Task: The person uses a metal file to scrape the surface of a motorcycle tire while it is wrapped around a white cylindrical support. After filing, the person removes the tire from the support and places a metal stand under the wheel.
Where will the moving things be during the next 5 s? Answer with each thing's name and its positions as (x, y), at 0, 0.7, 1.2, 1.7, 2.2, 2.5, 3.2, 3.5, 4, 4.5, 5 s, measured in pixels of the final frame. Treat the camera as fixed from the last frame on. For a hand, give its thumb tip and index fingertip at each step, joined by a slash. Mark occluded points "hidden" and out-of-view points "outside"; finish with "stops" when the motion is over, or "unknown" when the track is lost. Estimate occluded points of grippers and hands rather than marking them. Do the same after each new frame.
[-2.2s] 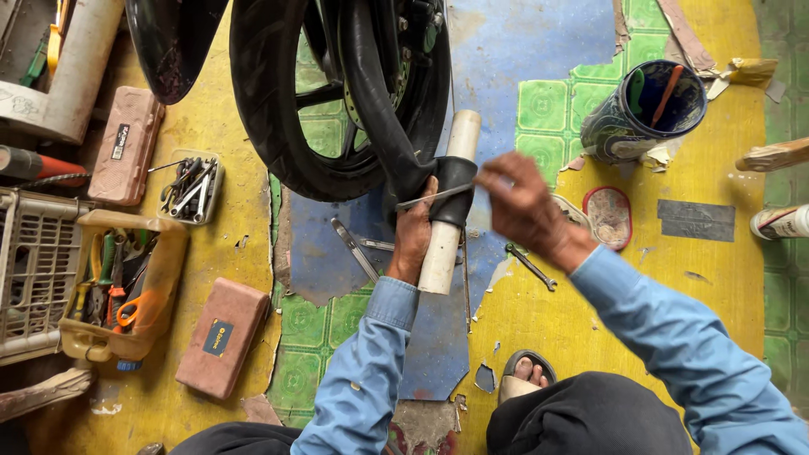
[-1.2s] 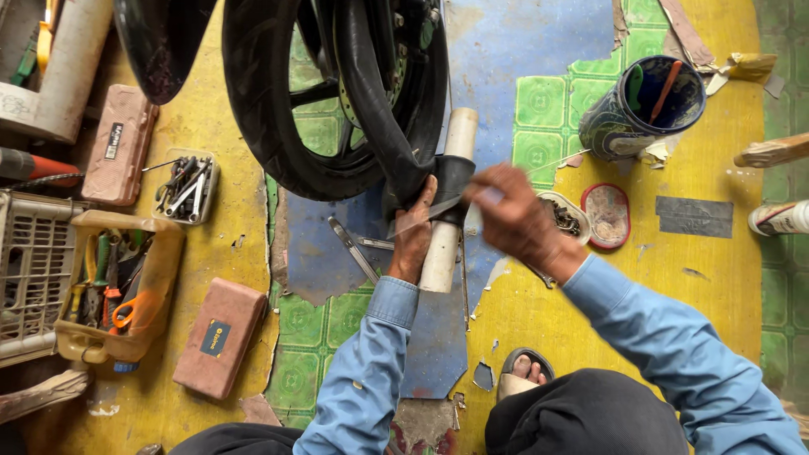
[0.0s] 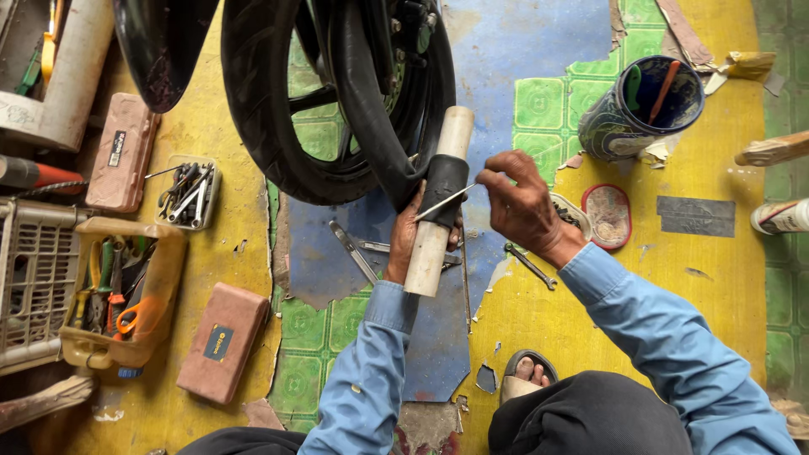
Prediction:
thin metal file: (463, 191) (464, 197) (447, 205) (444, 208) (458, 210) (470, 182) (447, 208) (477, 185) (451, 197) (476, 191) (464, 190)
left hand: (416, 188)/(454, 195) (427, 183)/(453, 198) (427, 188)/(442, 191) (424, 192)/(437, 184) (420, 190)/(446, 194) (416, 187)/(451, 197) (411, 189)/(442, 199) (406, 190)/(441, 202) (418, 190)/(441, 200) (414, 189)/(443, 200) (413, 189)/(450, 198)
right hand: (485, 192)/(475, 188) (485, 199)/(475, 193) (487, 193)/(472, 187) (487, 195)/(470, 188) (479, 194)/(470, 190) (478, 189)/(474, 184) (471, 198)/(459, 192) (472, 191)/(468, 185) stops

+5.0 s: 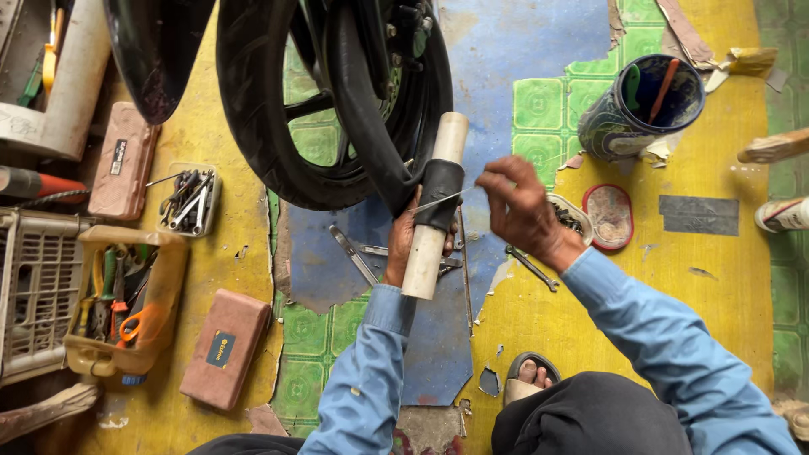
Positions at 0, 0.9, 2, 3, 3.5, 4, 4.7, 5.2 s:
thin metal file: (463, 192) (527, 263) (593, 219) stops
white pipe: (436, 206) (443, 207) (454, 175) (395, 179) (384, 190) (353, 158) (308, 201) (364, 232)
black inner tube: (374, 124) (371, 124) (350, 120) (373, 126) (385, 120) (385, 132) (385, 146) (388, 140)
steel tire lever: (375, 250) (375, 250) (414, 256) (397, 291) stops
left hand: (412, 192)/(450, 201) (409, 197)/(442, 206) (365, 177)/(412, 206) (394, 186)/(438, 219) (392, 186)/(408, 237) (391, 198)/(397, 208) (333, 234)/(340, 253) (366, 241)/(359, 268)
right hand: (480, 193)/(471, 189) (484, 191)/(472, 188) (428, 243)/(407, 211) (426, 209)/(424, 167) (439, 214)/(426, 207) (453, 108)/(473, 69) (474, 34)/(470, 25) (451, 106)/(458, 66)

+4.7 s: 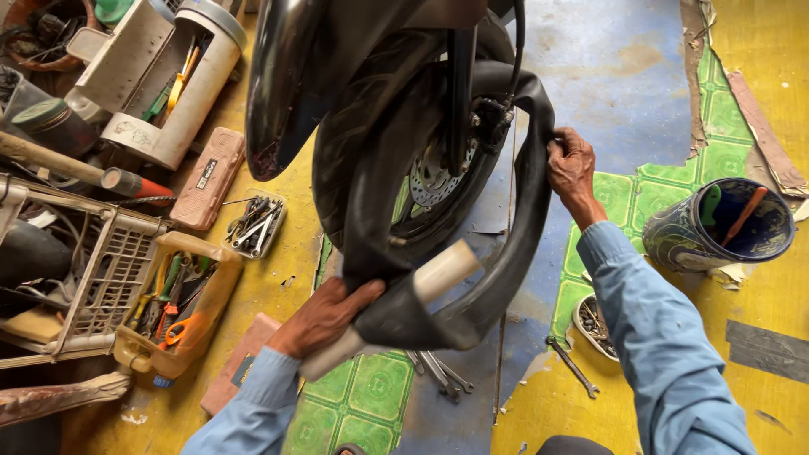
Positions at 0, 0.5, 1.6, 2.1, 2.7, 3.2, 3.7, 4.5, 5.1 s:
white pipe: (389, 311) (415, 316) (366, 352) stops
black inner tube: (445, 215) (449, 208) (458, 199) (455, 201) (454, 203) (454, 196) (456, 189) stops
steel tire lever: (415, 360) (415, 360) (415, 360) (398, 344) (410, 362) stops
steel tire lever: (434, 370) (434, 370) (434, 370) (418, 378) (409, 370) hidden hidden hidden hidden
left hand: (377, 288)/(379, 306) (405, 296)/(391, 320) (362, 326)/(355, 328) (423, 350)/(416, 345) (417, 274)/(414, 259) (418, 289)/(406, 258) (406, 366)/(396, 346) outside outside
right hand: (550, 125)/(548, 115) (515, 186)/(529, 151) (468, 303)/(472, 296) (457, 320)/(456, 302) (455, 322)/(456, 298) (486, 323)/(493, 297) (591, 440)/(603, 423) outside outside

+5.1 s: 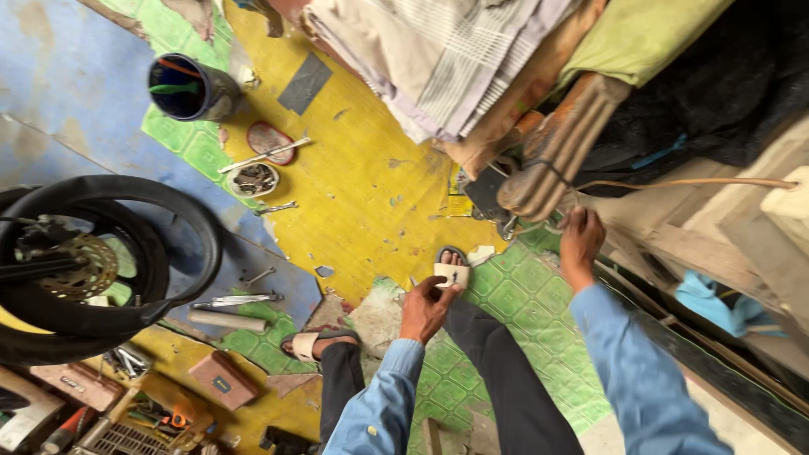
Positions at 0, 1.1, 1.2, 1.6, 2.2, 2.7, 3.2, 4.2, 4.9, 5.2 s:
metal press stand with T-handle: (499, 196) (499, 196) (499, 196) (499, 196) (492, 193) (493, 189) (481, 201) (293, 256) (245, 264) (234, 262)
power cord with plug: (556, 217) (564, 288) (564, 288) (476, 311) (451, 285) (359, 330) (326, 397) (253, 454) (280, 443) (281, 431)
dark square pad: (488, 190) (488, 190) (488, 190) (488, 190) (488, 190) (490, 187) (477, 199) (285, 273) (234, 285) (222, 282)
left hand: (461, 283)/(447, 276) (576, 328)/(578, 331) (564, 335)/(569, 343) (486, 334)/(496, 341) (468, 317)/(482, 316) (377, 360)/(394, 361) (321, 439)/(341, 439) outside outside outside
right hand: (579, 192)/(570, 201) (609, 224)/(597, 224) (596, 225)/(581, 227) (510, 255)/(501, 238) (516, 195)/(508, 184) (515, 189)/(526, 169) (503, 205)/(511, 200) (301, 275)/(301, 261) (234, 278)/(230, 266) (221, 273)/(214, 263)

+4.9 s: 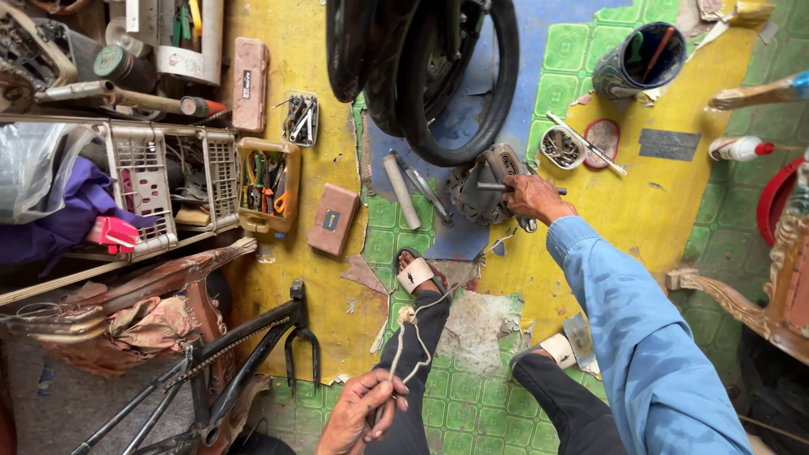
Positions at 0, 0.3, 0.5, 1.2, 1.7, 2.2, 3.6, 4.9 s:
metal press stand with T-handle: (489, 187) (483, 175) (480, 169) (481, 157) stops
power cord with plug: (407, 339) (405, 328) (412, 330) (422, 312) (463, 281) (482, 291) (444, 273) (430, 216)
yellow and blue packet: (582, 339) (582, 339) (582, 339) (579, 337) (577, 336) (575, 333) (589, 317) (476, 192)
dark square pad: (478, 193) (473, 180) (472, 173) (469, 165) stops
left hand: (385, 382)/(400, 392) (387, 381)/(401, 389) (394, 384)/(408, 394) (414, 353)/(425, 360) (452, 315)/(460, 322) (485, 317)/(489, 325) (437, 282)/(444, 289) (400, 183)/(386, 164)
right hand: (498, 194)/(497, 180) (494, 180)/(490, 165) (491, 164)/(488, 154) (490, 177)/(489, 142) (564, 349)/(588, 342) (563, 330)/(581, 320) (581, 309)/(594, 311) (465, 198)/(464, 191)

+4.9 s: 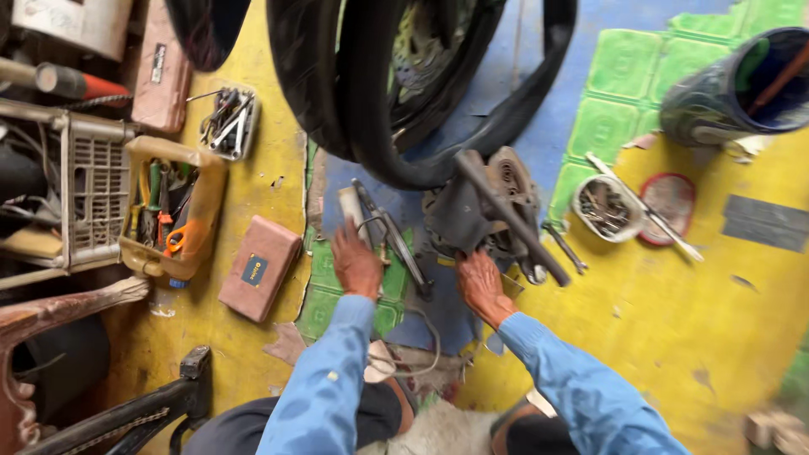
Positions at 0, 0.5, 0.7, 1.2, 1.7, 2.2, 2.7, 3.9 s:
black inner tube: (455, 107) (455, 107) (455, 107) (455, 107) (455, 107) (455, 107) (452, 129) (422, 105)
power cord with plug: (398, 284) (418, 328) stops
yellow and blue packet: (470, 262) (451, 276) (470, 310) (607, 336) stops
dark square pad: (460, 215) (460, 215) (460, 215) (460, 215) (460, 215) (451, 209) (466, 283) (463, 311)
left hand: (364, 228)/(347, 199) (439, 212)/(432, 209) (456, 231)/(449, 213) (458, 218)/(453, 204) (417, 192)/(403, 157) (405, 179)/(392, 146) (411, 160)/(407, 139) outside
right hand: (455, 260)/(455, 250) (459, 259)/(452, 242) (487, 289)/(472, 270) (612, 293)/(608, 263) (545, 152)/(545, 138) (464, 203)/(490, 172) (480, 271)/(489, 257) (488, 111)/(488, 72)

